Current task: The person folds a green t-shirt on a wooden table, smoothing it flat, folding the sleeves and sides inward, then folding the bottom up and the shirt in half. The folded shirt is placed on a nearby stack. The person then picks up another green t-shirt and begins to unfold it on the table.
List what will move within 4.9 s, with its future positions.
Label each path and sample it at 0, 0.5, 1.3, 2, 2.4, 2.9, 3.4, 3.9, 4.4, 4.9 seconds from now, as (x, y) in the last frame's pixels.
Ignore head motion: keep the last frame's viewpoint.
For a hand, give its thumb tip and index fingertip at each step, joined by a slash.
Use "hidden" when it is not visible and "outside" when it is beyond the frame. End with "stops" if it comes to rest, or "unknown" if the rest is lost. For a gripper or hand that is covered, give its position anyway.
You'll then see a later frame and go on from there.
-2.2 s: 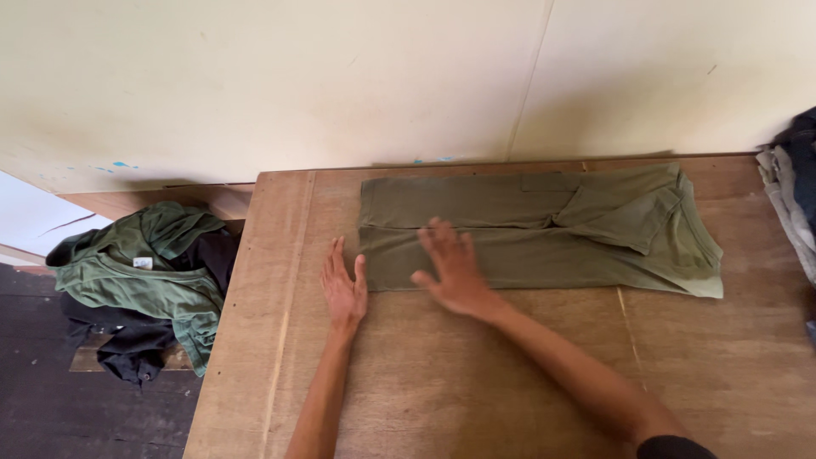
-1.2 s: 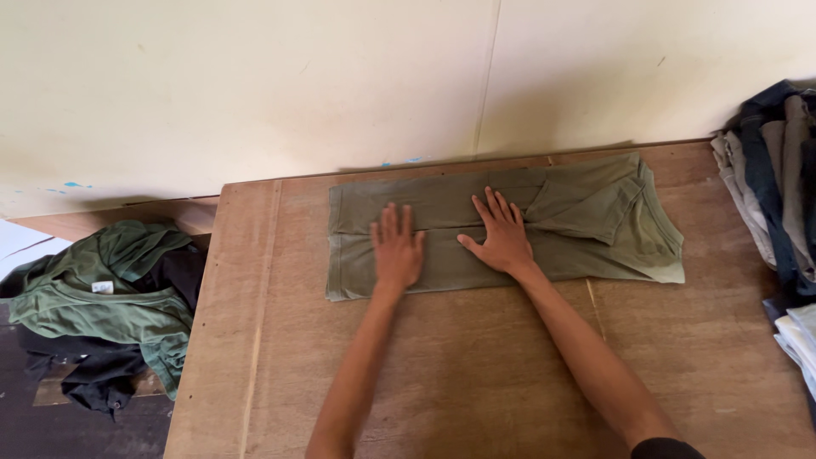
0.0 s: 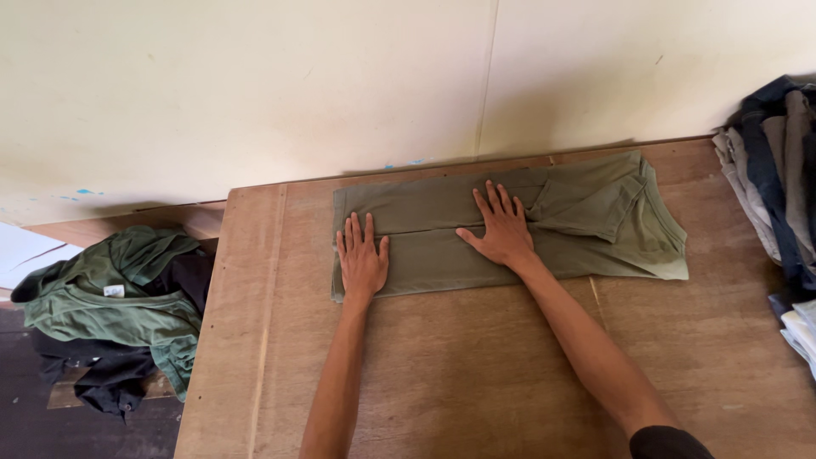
olive green t-shirt: (507, 228) (507, 228) (495, 226) (490, 229) (492, 229) (494, 227) (495, 227) (494, 226) (496, 224) (503, 228)
left hand: (385, 238)/(366, 215) (397, 241)/(374, 213) (536, 242)/(535, 213) (545, 167)/(536, 164) (547, 176)/(534, 175) (548, 177)/(535, 165) (573, 289)/(580, 267) (516, 275)/(523, 265) (475, 285)/(482, 273) (403, 294)/(403, 283)
right hand: (459, 233)/(478, 189) (538, 236)/(556, 202) (675, 272)/(682, 265) (678, 262)/(677, 270) (675, 249)/(678, 255) (671, 246)/(679, 246) (681, 265)/(687, 264) (685, 275)/(687, 272) (680, 273)/(685, 268) (584, 287)/(585, 273)

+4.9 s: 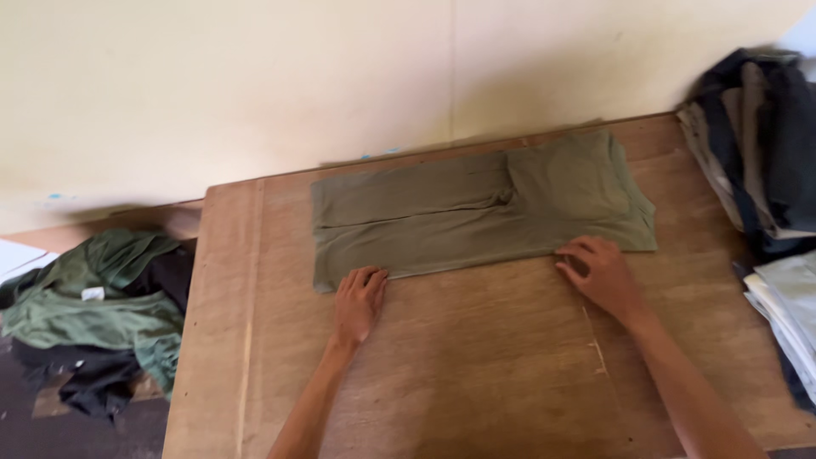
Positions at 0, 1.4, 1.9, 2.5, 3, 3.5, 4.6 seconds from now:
olive green t-shirt: (482, 213) (448, 257) stops
left hand: (384, 283)/(383, 273) (315, 326)/(305, 317) (500, 293)/(504, 258) (460, 286)/(423, 244) (321, 289)/(283, 263) (305, 274)/(255, 259) (490, 224)/(468, 199)
right hand: (561, 266)/(561, 252) (490, 315)/(489, 306) (519, 274)/(528, 233) (545, 268)/(557, 226) (540, 267)/(551, 226) (541, 265)/(553, 224) (545, 255)/(562, 218)

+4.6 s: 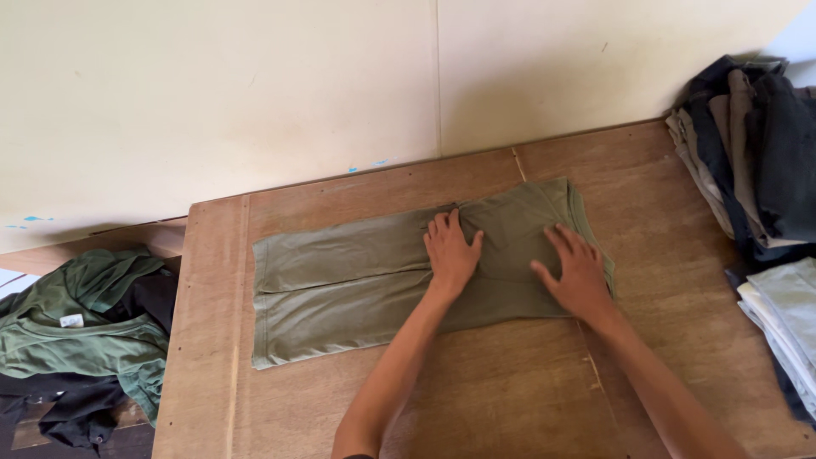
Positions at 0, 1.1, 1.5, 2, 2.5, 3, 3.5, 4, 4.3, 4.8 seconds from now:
left hand: (479, 234)/(455, 210) (516, 269)/(521, 259) (510, 303)/(513, 289) (511, 284)/(499, 246) (503, 292)/(485, 252) (503, 293)/(484, 252) (501, 291)/(483, 251) (541, 282)/(538, 241) (535, 279)/(532, 241) (494, 292)/(497, 255)
right hand: (534, 265)/(550, 228) (559, 206)/(546, 193) (586, 237)/(580, 237) (509, 267)/(511, 231) (539, 251)/(557, 213) (530, 264)/(548, 221) (539, 279)/(555, 235) (555, 267)/(561, 234) stops

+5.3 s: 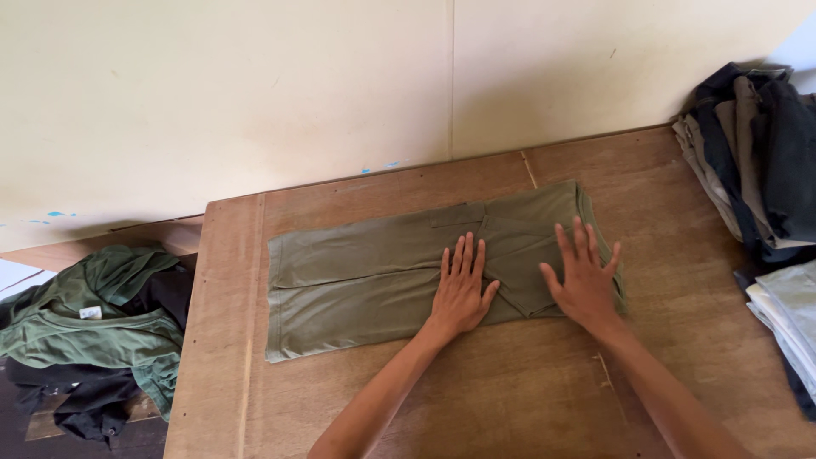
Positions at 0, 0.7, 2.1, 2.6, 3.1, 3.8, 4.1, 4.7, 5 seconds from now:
left hand: (498, 284)/(480, 241) (496, 288)/(479, 247) (379, 275)/(348, 245) (358, 277)/(323, 251) (337, 273)/(307, 254) (300, 333)/(270, 331) (304, 336)/(282, 339) stops
right hand: (543, 266)/(562, 225) (502, 257)/(518, 220) (538, 244)/(554, 209) (483, 252)/(497, 209) (370, 288)/(376, 241) (280, 277)/(283, 241) (299, 239)/(296, 225) (307, 242)/(303, 236) (302, 236)/(300, 235)

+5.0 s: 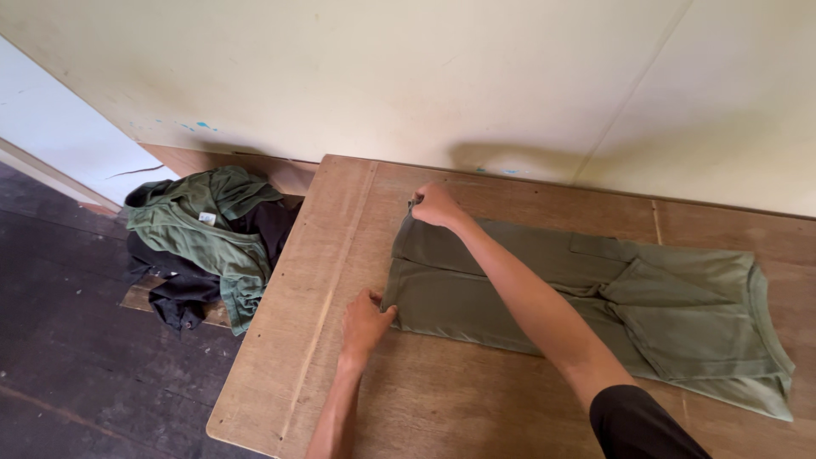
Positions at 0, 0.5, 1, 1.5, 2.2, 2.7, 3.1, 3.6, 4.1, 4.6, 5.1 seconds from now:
olive green t-shirt: (580, 301) (580, 297) (603, 306) (624, 302) (636, 304) (636, 303) (642, 302) stops
left hand: (395, 308)/(378, 299) (392, 304)/(378, 293) (458, 306)/(449, 291) (547, 339)/(556, 331) (550, 353)/(557, 347) (550, 355)/(556, 349) (552, 351)/(560, 348) (545, 336)/(543, 300) (533, 362)/(496, 309) (526, 252)/(506, 222) (527, 268)/(505, 233)
right hand: (419, 210)/(416, 208) (431, 207)/(429, 204) (485, 194)/(476, 186) (559, 204)/(547, 202) (563, 220)/(563, 208) (565, 224)/(564, 212) (570, 216)/(568, 208) (539, 235)/(552, 211) (529, 267)/(554, 234) stops

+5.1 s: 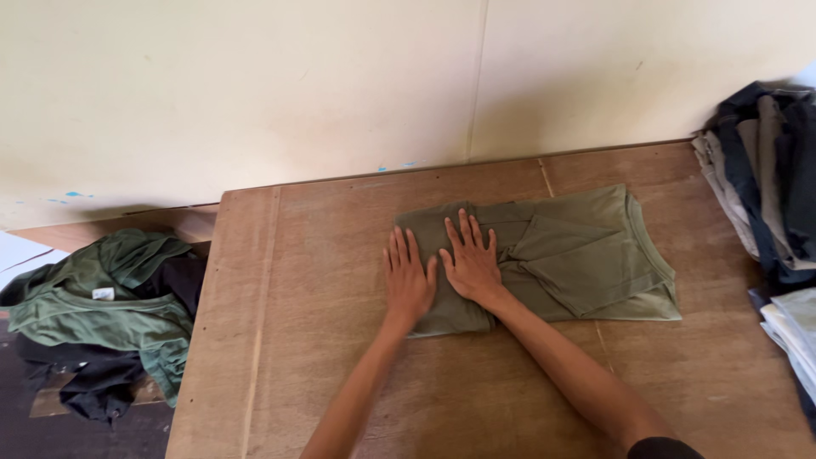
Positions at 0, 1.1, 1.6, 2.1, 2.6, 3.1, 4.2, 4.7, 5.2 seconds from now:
left hand: (434, 258)/(406, 231) (426, 236)/(400, 213) (427, 237)/(400, 213) (444, 268)/(413, 237) (446, 283)/(420, 253) (433, 226)/(405, 204) (431, 225)/(401, 201) (451, 311)/(421, 275) (420, 302)/(386, 276)
right hand: (442, 253)/(449, 219) (438, 298)/(455, 252) (440, 264)/(455, 228) (442, 234)/(457, 202) stops

